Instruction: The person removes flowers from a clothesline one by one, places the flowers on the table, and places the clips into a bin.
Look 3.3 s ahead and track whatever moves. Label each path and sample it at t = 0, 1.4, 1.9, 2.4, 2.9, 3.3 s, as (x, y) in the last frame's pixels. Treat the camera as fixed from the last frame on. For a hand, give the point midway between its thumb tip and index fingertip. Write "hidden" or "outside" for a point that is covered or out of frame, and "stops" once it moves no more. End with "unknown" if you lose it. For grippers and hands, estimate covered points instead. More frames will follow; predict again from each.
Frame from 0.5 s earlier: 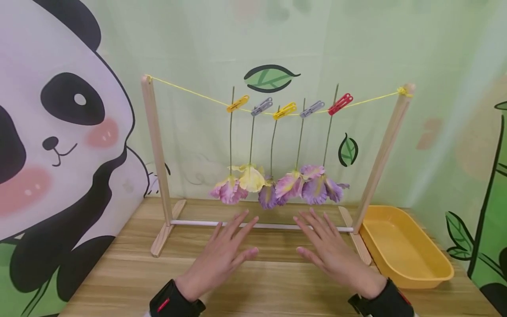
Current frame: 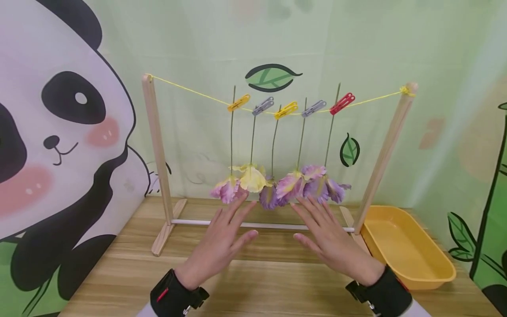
left hand: (253, 212) (242, 174) (240, 160) (236, 146) (232, 135) (231, 132)
right hand: (288, 216) (273, 179) (269, 163) (259, 138) (252, 119) (247, 107)

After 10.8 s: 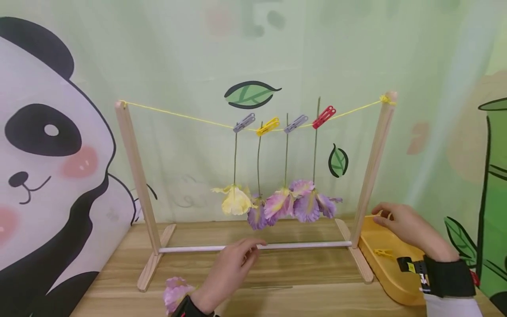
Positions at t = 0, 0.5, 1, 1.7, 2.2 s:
left hand: (259, 241) (250, 228) (240, 213) (229, 177) (229, 163)
right hand: (358, 213) (321, 217) (303, 206) (285, 158) (267, 137)

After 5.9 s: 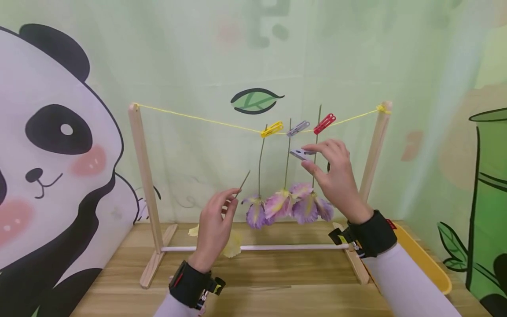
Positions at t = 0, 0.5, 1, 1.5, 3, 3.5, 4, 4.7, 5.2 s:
yellow artificial flower: (228, 244) (227, 249) (229, 242) (224, 219) (223, 266) (215, 274) stops
gray clothespin: (301, 154) (322, 172) (343, 181) (385, 174) hidden (381, 261) stops
left hand: (237, 193) (236, 202) (240, 210) (249, 231) (254, 276) (254, 264) (254, 258) (256, 233) (253, 209)
right hand: (296, 157) (316, 175) (337, 184) (375, 179) unknown

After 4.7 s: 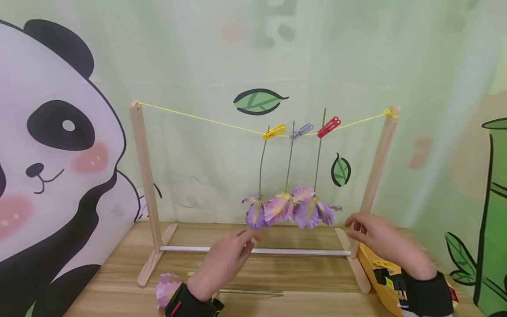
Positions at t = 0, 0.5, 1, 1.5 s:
left hand: (255, 236) (253, 212) (250, 180) (255, 167)
right hand: (336, 225) (318, 199) (291, 147) (276, 132)

